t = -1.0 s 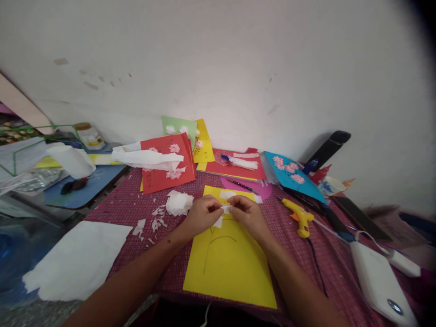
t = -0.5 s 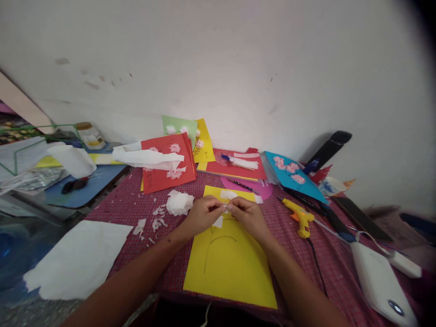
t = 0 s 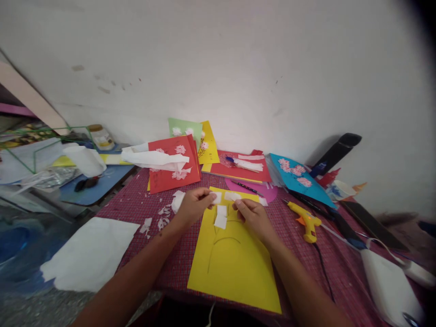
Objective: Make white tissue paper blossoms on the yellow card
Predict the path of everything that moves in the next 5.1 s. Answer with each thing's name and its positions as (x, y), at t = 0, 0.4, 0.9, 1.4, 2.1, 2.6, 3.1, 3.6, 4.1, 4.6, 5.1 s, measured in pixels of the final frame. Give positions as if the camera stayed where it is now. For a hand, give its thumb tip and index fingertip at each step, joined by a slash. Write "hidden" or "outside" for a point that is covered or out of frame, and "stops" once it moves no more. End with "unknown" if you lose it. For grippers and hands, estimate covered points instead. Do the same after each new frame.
small stack of white tissue squares: (221, 219) (221, 219) (220, 219) (222, 215) (229, 207) (230, 206) (230, 206) (231, 205) (225, 205) (223, 204) (227, 209)
white tissue scrap: (217, 197) (178, 194) hidden hidden hidden hidden hidden hidden hidden hidden hidden
thin white tissue square: hidden hidden hidden hidden hidden hidden hidden hidden (234, 210) (231, 224) (229, 223)
left hand: (213, 195)/(213, 199) (181, 194)/(183, 187) (223, 196)/(226, 193) (223, 202)/(225, 200) (233, 212)/(233, 206) (230, 208)/(230, 205) (230, 211)/(231, 206) (230, 210)/(230, 206) (223, 202)/(223, 204) (220, 198)/(220, 200) (226, 203)/(226, 207)
right hand: (237, 202)/(234, 210) (231, 211)/(230, 215) (227, 222)/(227, 225) (227, 222)/(228, 224) (232, 207)/(233, 213) (233, 207)/(233, 212) (233, 205)/(234, 212) (234, 205)/(235, 211) (239, 207)/(239, 209) (237, 218)/(236, 221) (226, 216)/(228, 214)

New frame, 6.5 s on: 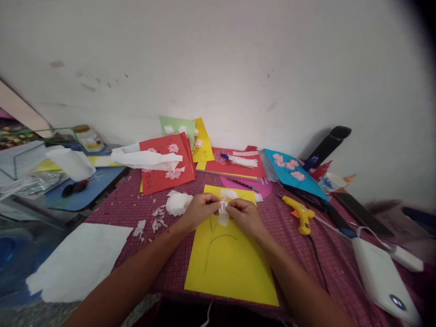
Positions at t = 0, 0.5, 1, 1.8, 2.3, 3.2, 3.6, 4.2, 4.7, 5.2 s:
thin white tissue square: hidden (231, 203) (226, 216) (233, 205) (230, 212) (225, 218) stops
left hand: (222, 204)/(222, 205) (212, 195)/(212, 196) (215, 196)/(214, 198) (216, 198)/(215, 199) (217, 198)/(217, 199) (217, 198)/(217, 199) (217, 201)/(219, 202) (222, 206)/(225, 205) stops
right hand: (229, 208)/(229, 214) (236, 204)/(237, 210) (231, 213)/(232, 219) (238, 208)/(238, 207) (231, 206)/(233, 211) (227, 211)/(231, 220) (231, 206)/(230, 209) (225, 208)/(225, 210) (228, 208)/(230, 214) (227, 208)/(224, 213)

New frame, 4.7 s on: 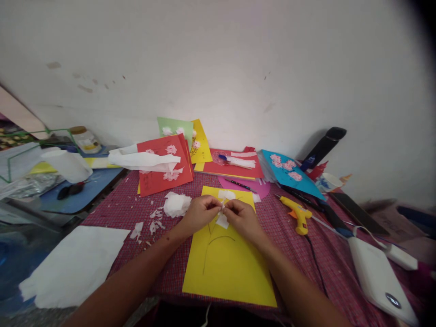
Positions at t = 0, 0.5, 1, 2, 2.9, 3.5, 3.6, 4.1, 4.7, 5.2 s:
right hand: (226, 209)/(228, 215) (225, 209)/(222, 214) (225, 209)/(222, 213) (227, 208)/(224, 212) (225, 208)/(227, 213) (229, 201)/(226, 212) (229, 202)/(225, 212) (227, 203)/(225, 212) (228, 202)/(224, 211) (225, 207)/(225, 213)

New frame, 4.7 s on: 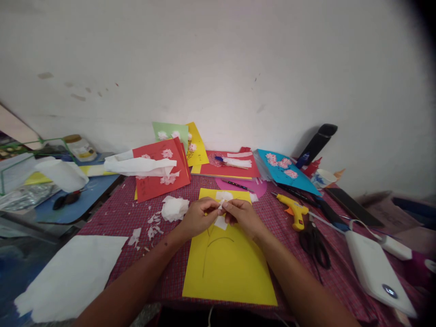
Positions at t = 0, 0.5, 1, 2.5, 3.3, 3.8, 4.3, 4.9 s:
small stack of white tissue squares: (221, 207) (221, 206) (218, 206) (215, 206) (212, 204) (212, 203) (218, 208) (218, 209)
thin white tissue square: hidden hidden hidden hidden (222, 204) (222, 223) stops
left hand: (220, 210)/(223, 212) (220, 211)/(224, 212) (216, 205)/(217, 209) (215, 202)/(214, 203) (208, 197)/(207, 197) (210, 199)/(208, 194) (218, 209)/(219, 200) (219, 207)/(219, 211)
right hand: (224, 204)/(222, 213) (222, 208)/(222, 214) (224, 212)/(223, 216) (227, 206)/(225, 204) (230, 201)/(230, 207) (228, 216)/(228, 221) (223, 206)/(226, 209) (225, 206)/(229, 213)

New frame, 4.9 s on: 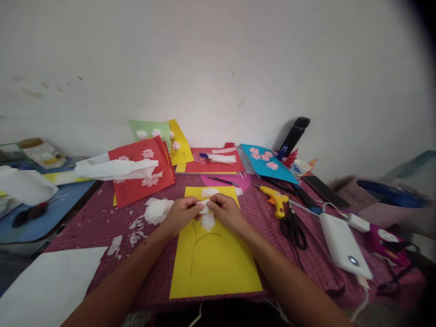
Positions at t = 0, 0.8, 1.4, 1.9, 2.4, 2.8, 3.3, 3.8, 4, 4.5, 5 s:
left hand: (204, 206)/(204, 209) (203, 206)/(201, 210) (201, 208)/(210, 201) (202, 208)/(212, 201) (203, 208)/(212, 201) (204, 209)/(212, 202) (202, 207)/(208, 207) stops

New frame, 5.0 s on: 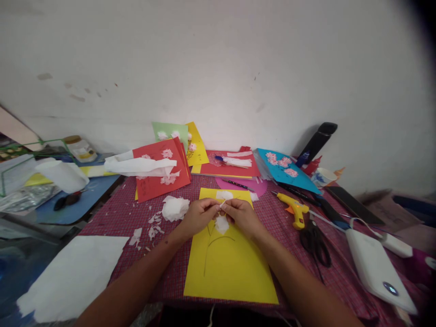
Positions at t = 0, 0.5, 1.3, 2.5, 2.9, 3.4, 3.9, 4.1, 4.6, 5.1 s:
small stack of white tissue squares: (222, 205) (217, 203) (213, 206) (212, 201) (223, 204) (221, 208) (220, 208) (220, 206) stops
thin white tissue square: hidden (222, 205) (221, 223) stops
left hand: (219, 206)/(222, 210) (213, 201)/(215, 204) (209, 197)/(211, 198) (209, 201)/(212, 202) (218, 210)/(223, 205) (221, 211)/(222, 207) (218, 204)/(218, 210) (218, 205)/(218, 206) (222, 213)/(220, 197) (221, 212)/(220, 199)
right hand: (223, 205)/(223, 213) (228, 209)/(227, 214) (230, 222)/(229, 226) (229, 203)/(229, 211) (224, 207)/(226, 213) (224, 205)/(228, 210) (226, 206)/(225, 203) (226, 207)/(224, 205) (224, 208)/(223, 206) (223, 207)/(224, 211)

